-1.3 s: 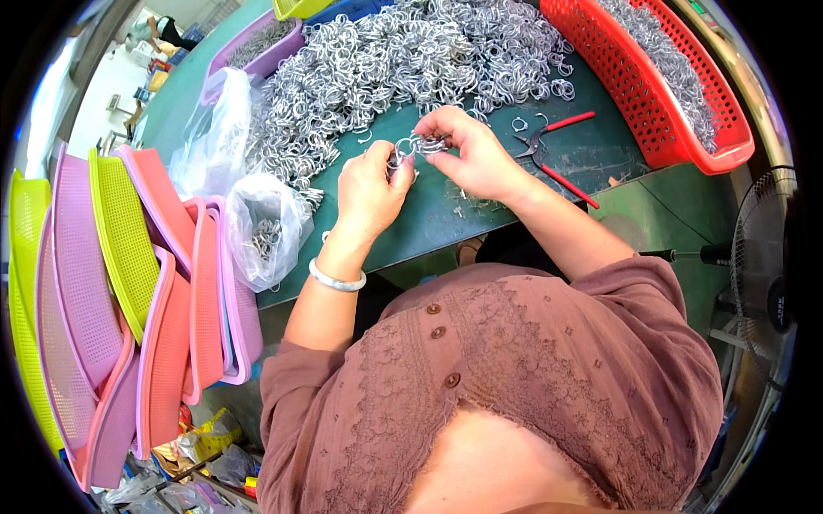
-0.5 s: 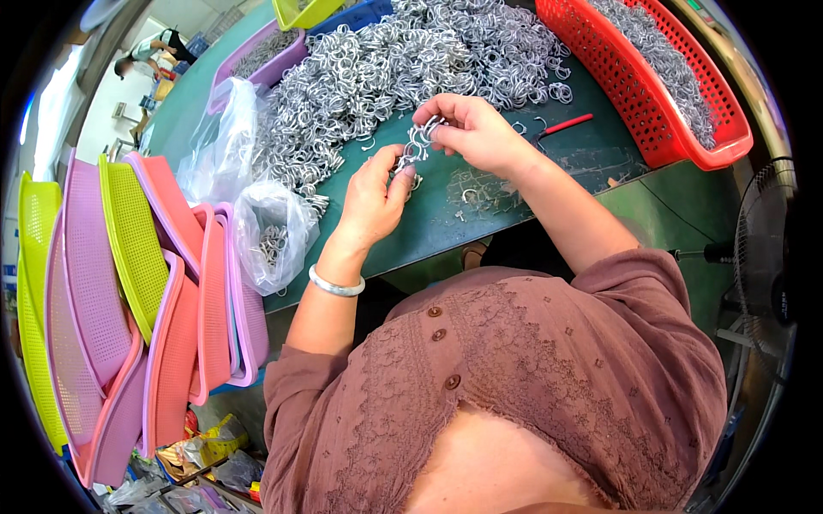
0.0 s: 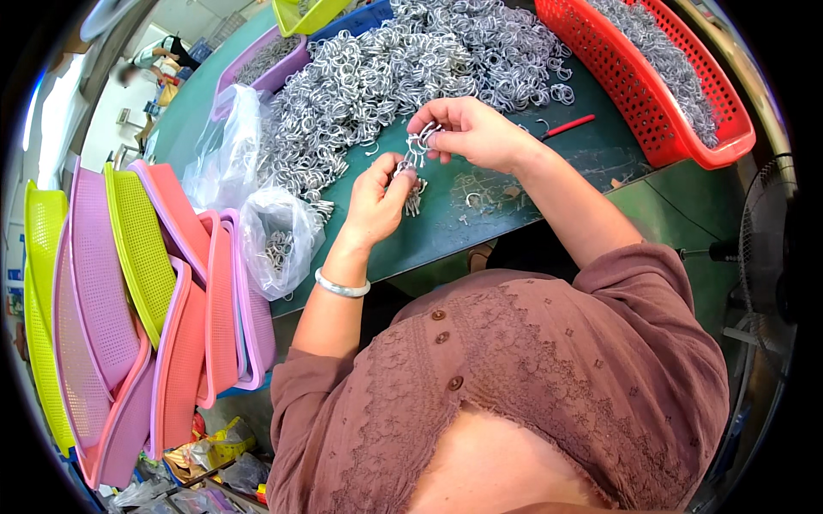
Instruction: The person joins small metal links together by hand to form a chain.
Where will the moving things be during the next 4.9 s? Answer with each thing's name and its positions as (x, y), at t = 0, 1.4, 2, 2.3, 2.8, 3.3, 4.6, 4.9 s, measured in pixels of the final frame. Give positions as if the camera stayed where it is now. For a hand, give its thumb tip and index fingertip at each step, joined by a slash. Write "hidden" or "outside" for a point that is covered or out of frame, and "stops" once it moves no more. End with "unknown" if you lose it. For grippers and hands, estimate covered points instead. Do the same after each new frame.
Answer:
bunch of linked silver metal rings: (415, 153) (406, 172) (405, 173) (404, 174) (405, 165) (408, 164) (418, 167) (416, 179)
left hand: (407, 172)/(413, 172) (388, 158)/(410, 162) (385, 155)/(402, 162) (384, 153)/(403, 160) (403, 167)/(405, 163) (408, 170)/(402, 158) (391, 158)/(398, 160) (399, 160)/(409, 163)
right hand: (427, 145)/(412, 135) (423, 156)/(414, 146) (424, 149)/(414, 139) (417, 151)/(410, 148) (416, 155)/(415, 152) (415, 148)/(421, 154) (425, 146)/(420, 140) (424, 150)/(417, 146)

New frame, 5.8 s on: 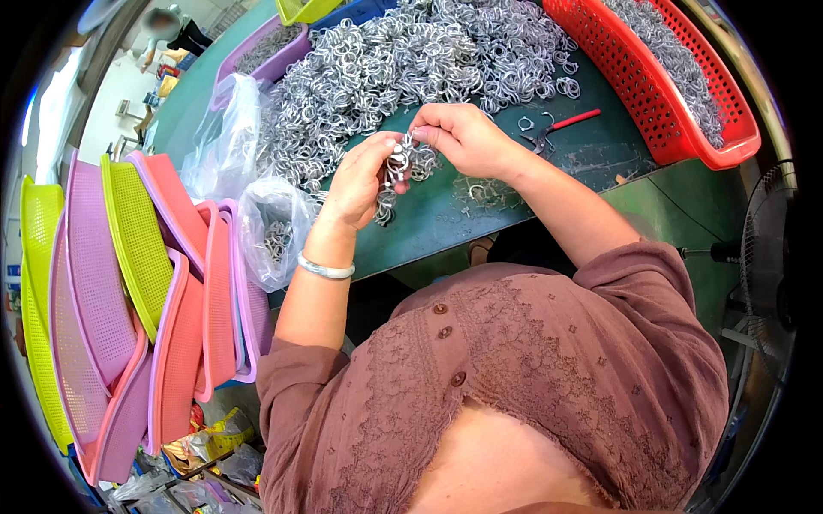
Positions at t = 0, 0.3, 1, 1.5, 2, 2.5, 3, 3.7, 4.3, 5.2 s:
bunch of linked silver metal rings: (405, 161) (409, 167) (418, 155) (419, 140) (417, 143) (421, 144) (426, 155) (422, 169) (424, 164) (413, 158)
left hand: (389, 138)/(407, 146) (395, 143)/(411, 156) (403, 137)/(414, 146) (422, 155)/(414, 142) (422, 154)/(416, 141) (430, 170)/(416, 137) (406, 152)/(413, 156) (407, 153)/(416, 149) (403, 150)/(419, 151) (390, 142)/(399, 150)
right hand: (416, 137)/(416, 135) (416, 140)/(414, 142) (432, 147)/(428, 138) (433, 125)/(425, 132) (429, 132)/(419, 131) (433, 126)/(423, 129) (434, 133)/(423, 129) (434, 144)/(425, 136) (435, 144)/(419, 140) (435, 137)/(421, 131)

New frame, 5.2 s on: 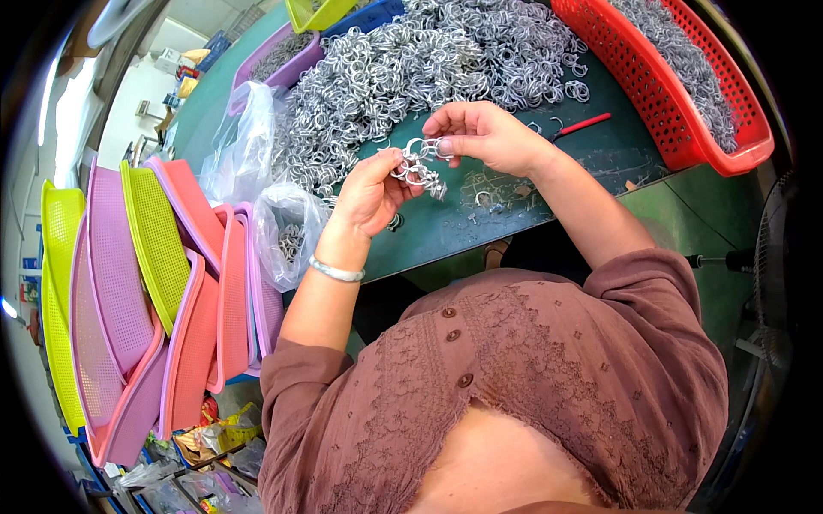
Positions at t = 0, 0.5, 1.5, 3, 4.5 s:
bunch of linked silver metal rings: (419, 166) (422, 166) (416, 177) (406, 197) (421, 202)
left hand: (397, 150)/(406, 158) (396, 151)/(418, 153) (397, 161)/(412, 160) (388, 178)/(406, 168) (407, 182)/(413, 182)
right hand: (440, 146)/(427, 139) (434, 141)/(429, 141) (430, 144)/(417, 139) (424, 183)/(413, 169) (428, 171)/(416, 170)

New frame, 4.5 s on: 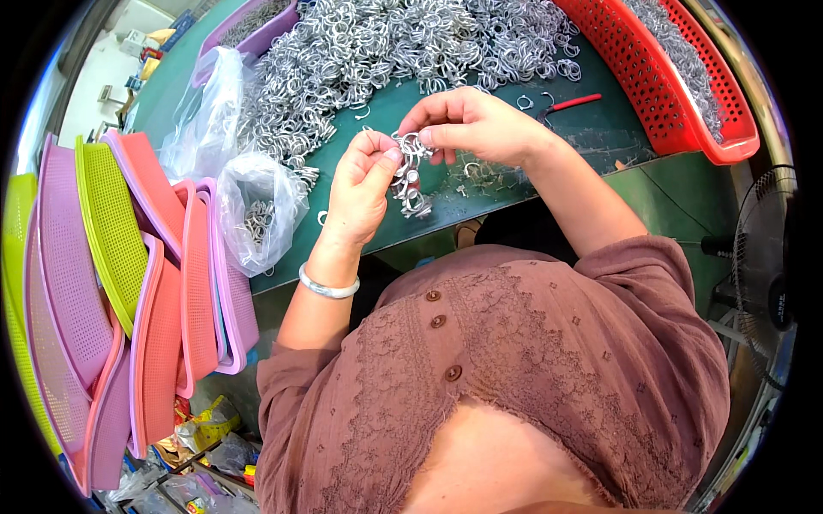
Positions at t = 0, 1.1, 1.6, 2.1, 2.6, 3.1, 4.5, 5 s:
bunch of linked silver metal rings: (410, 171) (404, 176) (402, 168) (404, 164) (402, 161) (400, 154) (398, 161) (399, 165)
left hand: (395, 149)/(401, 149) (394, 150)/(405, 153) (386, 147)/(409, 145) (395, 155)/(411, 146) (389, 150)/(406, 140) (397, 157)/(395, 138) (399, 168)/(401, 162) (401, 168)/(402, 163)
right hand: (421, 137)/(405, 136) (428, 145)/(409, 127) (422, 144)/(410, 131) (426, 134)/(411, 118) (422, 130)/(414, 124) (417, 144)/(401, 133) (428, 145)/(397, 130) (424, 164)/(402, 154)

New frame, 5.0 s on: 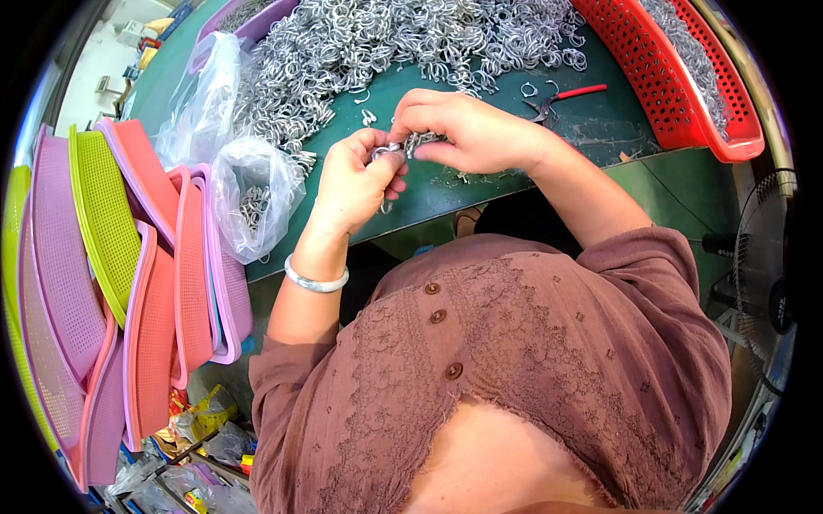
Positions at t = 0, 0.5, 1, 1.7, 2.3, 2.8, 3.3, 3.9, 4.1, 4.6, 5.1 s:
bunch of linked silver metal rings: (399, 149) (396, 141) (396, 136) (391, 153) (397, 145) (399, 140) (402, 129) (403, 136) (406, 140) (408, 141) (399, 154)
left hand: (400, 153)/(402, 147) (390, 138)/(398, 134) (393, 139)/(396, 148) (375, 132)/(395, 126) (373, 131)/(384, 136) (396, 133)/(400, 133) (391, 137)/(396, 141) (396, 152)/(396, 146) (402, 160)/(401, 153) (404, 157)/(405, 156) (402, 158)/(399, 138)
right hand: (425, 149)/(402, 139) (416, 120)/(404, 112) (413, 130)/(403, 118) (412, 119)/(399, 118) (418, 121)/(412, 119) (411, 111)/(402, 103) (418, 136)/(402, 112) (420, 130)/(407, 118) (422, 132)/(415, 127) (427, 146)/(414, 124) (421, 128)/(420, 126)

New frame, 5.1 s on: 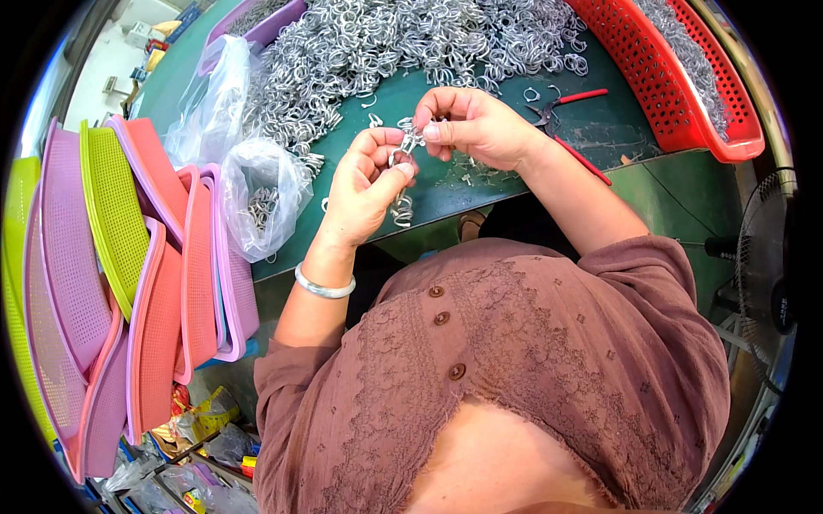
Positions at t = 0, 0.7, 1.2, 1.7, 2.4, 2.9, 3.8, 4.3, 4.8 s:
bunch of linked silver metal rings: (405, 157) (404, 151) (410, 153) (408, 154) (395, 165) (391, 160) (383, 162) (389, 148) (386, 150)
left hand: (408, 160)/(405, 141) (402, 150)/(408, 158) (405, 161)/(400, 158) (402, 164)/(399, 160) (391, 143)/(400, 157) (385, 137)/(391, 156) (370, 131)/(381, 150) stops
right hand: (426, 132)/(425, 129) (425, 125)/(417, 128) (429, 127)/(412, 135) (428, 125)/(416, 137) (423, 153)/(406, 133) (420, 150)/(406, 129) (421, 139)/(408, 121) (423, 129)/(412, 112) (423, 125)/(418, 117)

